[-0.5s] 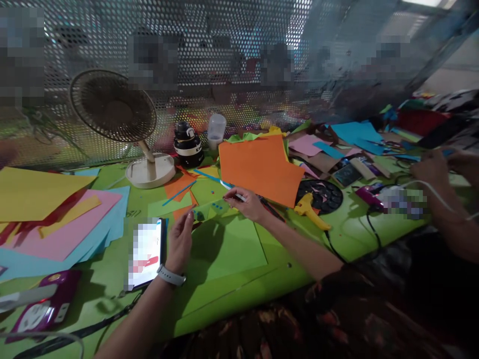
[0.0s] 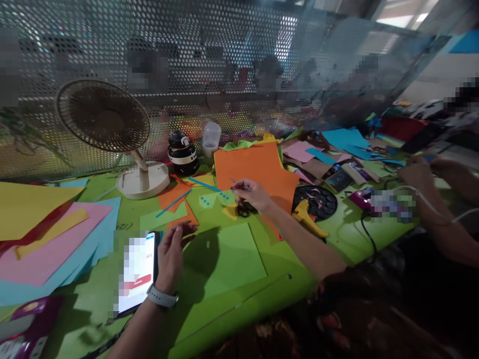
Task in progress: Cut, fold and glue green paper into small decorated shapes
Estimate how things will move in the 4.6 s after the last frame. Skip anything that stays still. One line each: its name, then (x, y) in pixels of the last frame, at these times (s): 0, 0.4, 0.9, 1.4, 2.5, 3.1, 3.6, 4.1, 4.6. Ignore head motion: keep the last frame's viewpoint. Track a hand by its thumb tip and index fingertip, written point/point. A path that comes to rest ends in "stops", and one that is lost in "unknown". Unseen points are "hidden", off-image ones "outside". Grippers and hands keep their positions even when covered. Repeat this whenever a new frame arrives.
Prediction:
green paper shape with blue dots: (215, 199) (240, 147) stops
green paper sheet: (223, 261) (223, 261) (223, 261) (230, 261) (232, 258) (225, 251) (224, 246) (222, 241) (219, 241)
left hand: (181, 227)/(187, 223) (185, 228)/(190, 227) (213, 241)/(215, 238) (233, 271)/(237, 245) (232, 268)/(236, 240) (219, 257)/(216, 265) (217, 251)/(213, 260) (214, 249)/(210, 258) (213, 249)/(209, 257)
right hand: (232, 192)/(233, 189) (240, 169)/(240, 166) unknown

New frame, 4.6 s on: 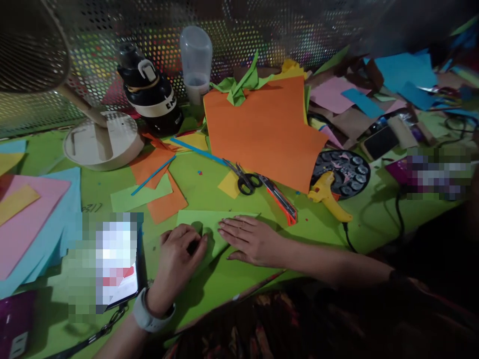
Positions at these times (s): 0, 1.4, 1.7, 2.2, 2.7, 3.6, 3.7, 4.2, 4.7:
green paper sheet: (211, 233) (210, 233) (210, 233) (210, 233) (211, 235) (210, 241) (212, 241) (204, 240) (203, 243)
left hand: (205, 238)/(201, 246) (204, 237)/(200, 245) (204, 238)/(200, 246) (204, 237)/(200, 246) (204, 239)/(210, 227) (229, 287)/(231, 244) (230, 288)/(233, 245) (257, 296)/(235, 240) (204, 343)/(201, 284)
right hand: (229, 260)/(218, 236) (228, 260)/(218, 234) (229, 261)/(218, 234) (229, 260)/(218, 234) (228, 259)/(218, 233) (241, 259)/(228, 225) (247, 255)/(235, 220) (248, 255)/(237, 220) (242, 246)/(233, 220)

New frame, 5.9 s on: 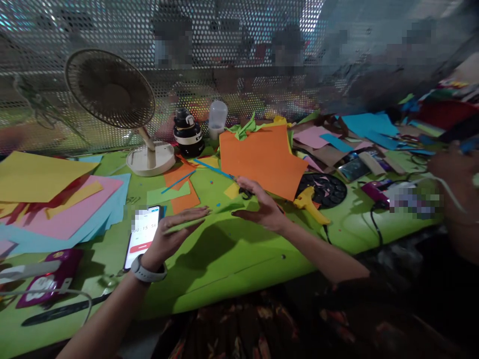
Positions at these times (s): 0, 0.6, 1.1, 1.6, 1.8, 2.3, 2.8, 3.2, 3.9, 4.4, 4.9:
green paper sheet: (221, 209) (220, 221) (217, 212) (219, 209) (219, 209) (220, 207) stops
left hand: (198, 227)/(205, 215) (196, 253)/(204, 236) (198, 223)/(193, 229) (202, 218)/(196, 222) (202, 219)/(196, 222) (202, 219)/(196, 215) (224, 254)/(222, 219) (223, 254)/(222, 219) unknown
right hand: (235, 214)/(237, 183) (239, 231)/(230, 222) (225, 209)/(237, 215) (227, 205)/(230, 200) (231, 212)/(226, 200) (227, 246)/(220, 218) (228, 240)/(221, 216) (239, 221)/(230, 205) (232, 235)/(227, 215) (230, 237)/(224, 215) (228, 238)/(225, 212)

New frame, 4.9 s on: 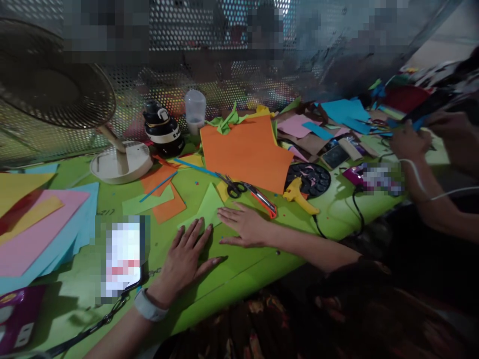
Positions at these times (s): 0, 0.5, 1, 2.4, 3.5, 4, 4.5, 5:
orange utility knife: (263, 201) (263, 201) (263, 201) hidden (260, 199) (243, 213) (243, 214) (241, 216)
left hand: (216, 260)/(213, 227) (216, 261)/(212, 226) (216, 261)/(212, 227) (212, 261)/(203, 225) (216, 259)/(210, 222) stops
right hand: (221, 243)/(215, 215) (204, 217)/(204, 195) (199, 209)/(200, 186) (231, 219)/(229, 196) (262, 203)/(257, 195) (251, 215)/(244, 211) stops

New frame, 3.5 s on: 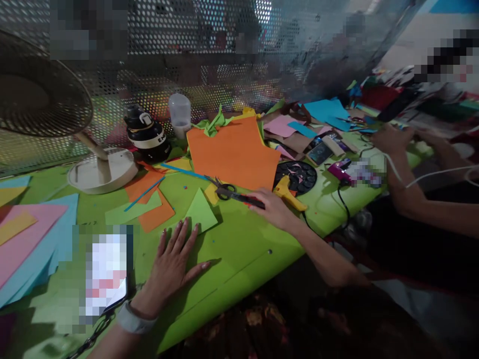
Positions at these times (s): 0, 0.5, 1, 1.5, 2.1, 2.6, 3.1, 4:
orange utility knife: (249, 200) (233, 216) (233, 217) (231, 218) (230, 220) (226, 223) (223, 227) (214, 235)
left hand: (208, 265)/(200, 227) (207, 263)/(201, 228) (208, 264)/(202, 229) (207, 264)/(202, 228) (207, 264)/(203, 228) (208, 265)/(203, 228) (195, 252)/(197, 227) (181, 240)/(194, 232)
right hand: (252, 204)/(246, 196) (242, 217)/(234, 213) (243, 218)/(234, 214) (243, 219)/(233, 215) (240, 222)/(232, 217) (237, 225)/(228, 220) (235, 226)/(227, 223) (229, 232)/(218, 228)

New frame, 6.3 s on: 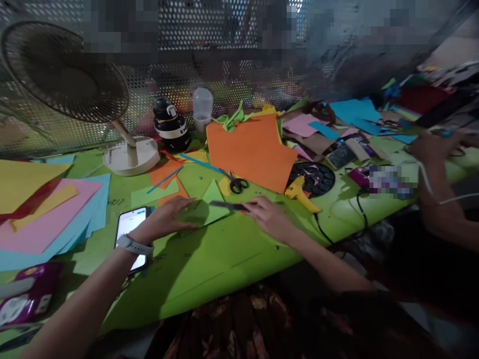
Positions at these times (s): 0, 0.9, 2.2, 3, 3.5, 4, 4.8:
green paper sheet: (212, 205) (205, 211) (221, 230) (221, 234) stops
orange utility knife: (236, 206) (274, 200) stops
left hand: (196, 225)/(198, 200) (175, 181)/(171, 176) (223, 226)/(217, 224) (224, 219)/(216, 226) (224, 218)/(211, 229) (223, 217)/(213, 227) (220, 214)/(218, 223)
right hand: (250, 212)/(239, 206) (218, 220)/(214, 204) (221, 203)/(222, 207) (219, 206)/(223, 209) (223, 197)/(238, 205) (218, 203)/(226, 209) (221, 199)/(223, 205)

